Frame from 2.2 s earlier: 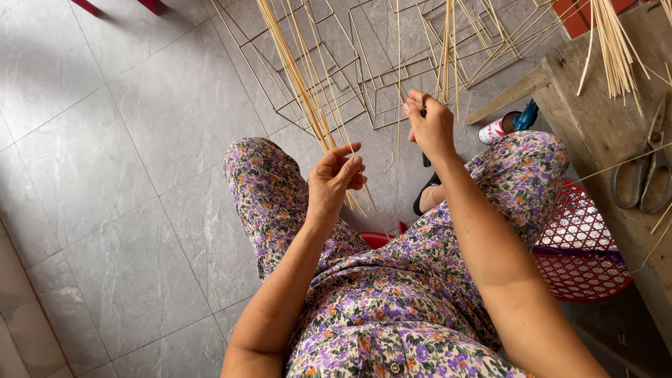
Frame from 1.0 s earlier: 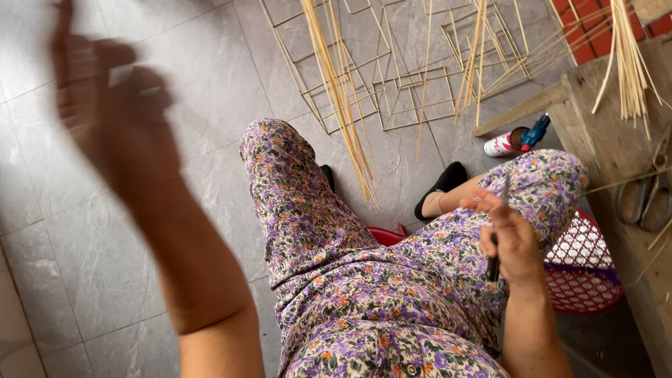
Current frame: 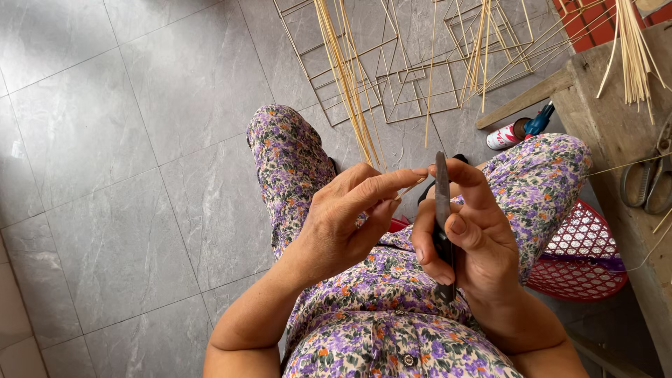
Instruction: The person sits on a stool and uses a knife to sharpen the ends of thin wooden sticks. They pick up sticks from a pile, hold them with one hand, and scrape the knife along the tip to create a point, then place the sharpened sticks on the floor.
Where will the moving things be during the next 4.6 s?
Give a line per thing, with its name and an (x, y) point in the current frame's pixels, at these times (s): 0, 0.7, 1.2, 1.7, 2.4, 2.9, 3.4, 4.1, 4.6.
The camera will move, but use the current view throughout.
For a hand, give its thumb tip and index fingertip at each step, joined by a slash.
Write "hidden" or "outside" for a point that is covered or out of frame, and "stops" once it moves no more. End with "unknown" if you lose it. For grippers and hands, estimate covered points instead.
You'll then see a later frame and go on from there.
black-handled knife: (444, 226) (437, 230) (435, 229) (433, 224) (438, 219) (433, 220) (429, 220) (428, 217) (424, 207)
thin bamboo stick: (397, 195) (393, 198) (393, 198) (395, 198) (391, 190) (388, 187) (385, 187) (361, 189) (336, 190)
left hand: (393, 203)/(416, 170) (392, 203)/(413, 171) (387, 202)/(414, 171) (386, 201)/(413, 172) (389, 193)/(405, 169) (379, 192)/(400, 165) (395, 187)/(401, 165) (392, 176)/(405, 159) (392, 178)/(405, 157)
right hand: (460, 216)/(437, 160) (453, 222)/(432, 169) (450, 220)/(431, 171) (449, 214)/(431, 172) (455, 207)/(429, 151) (446, 209)/(424, 157) (447, 209)/(419, 164) (447, 203)/(426, 163) (444, 192)/(425, 161)

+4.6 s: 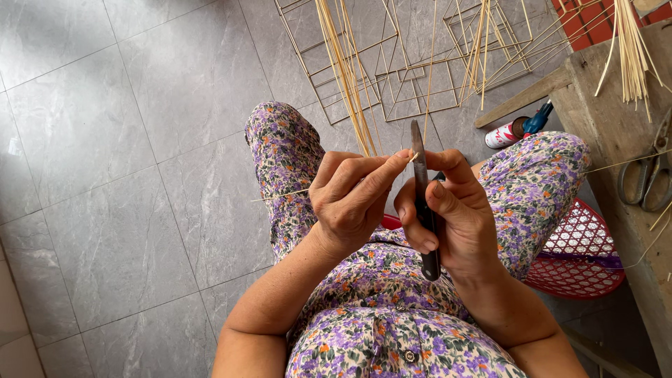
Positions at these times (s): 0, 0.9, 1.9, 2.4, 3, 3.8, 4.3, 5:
black-handled knife: (423, 201) (419, 195) (387, 212) (443, 147) (428, 139) (610, 59) (610, 76) (530, 102)
thin bamboo stick: (336, 184) (352, 180) (441, 105) (460, 96) (471, 79) (495, 122) (360, 122) (409, 34)
left hand: (392, 172)/(405, 149) (393, 168)/(399, 152) (368, 227)/(365, 229) (370, 223)/(378, 222) (383, 191)/(398, 206) (341, 233)/(347, 249) (344, 183)/(356, 187) (411, 83)/(406, 74)
right hand: (443, 185)/(425, 154) (436, 184)/(417, 153) (386, 221)/(404, 191) (430, 153)/(442, 122) (427, 145)/(432, 121) (599, 59)/(604, 48) (625, 47)/(623, 37) (533, 80)/(527, 73)

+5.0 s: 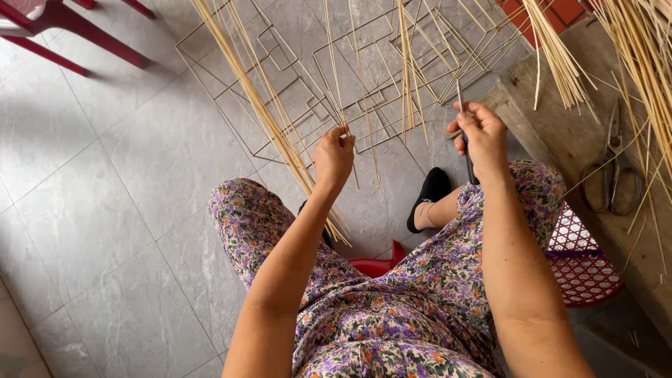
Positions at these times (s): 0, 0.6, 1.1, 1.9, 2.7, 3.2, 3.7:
black-handled knife: (465, 133) (442, 129) (451, 129) (375, 239) (359, 288) (328, 337) (326, 334)
thin bamboo stick: (338, 89) (352, 94) stops
thin bamboo stick: (413, 73) (416, 66) (430, 48) (347, 236) (313, 263) (318, 268) (318, 269)
left hand: (351, 137)/(345, 129) (358, 147)/(353, 137) (350, 154)/(347, 141) (336, 252)/(346, 237) (304, 288)/(304, 276) (296, 296)/(284, 286) (297, 295)/(286, 287)
right hand: (460, 113)/(455, 106) (423, 122)/(425, 123) (436, 119)/(437, 119) (363, 247)/(357, 236) (358, 282)/(340, 225) (327, 324)/(308, 275) (324, 323)/(309, 274)

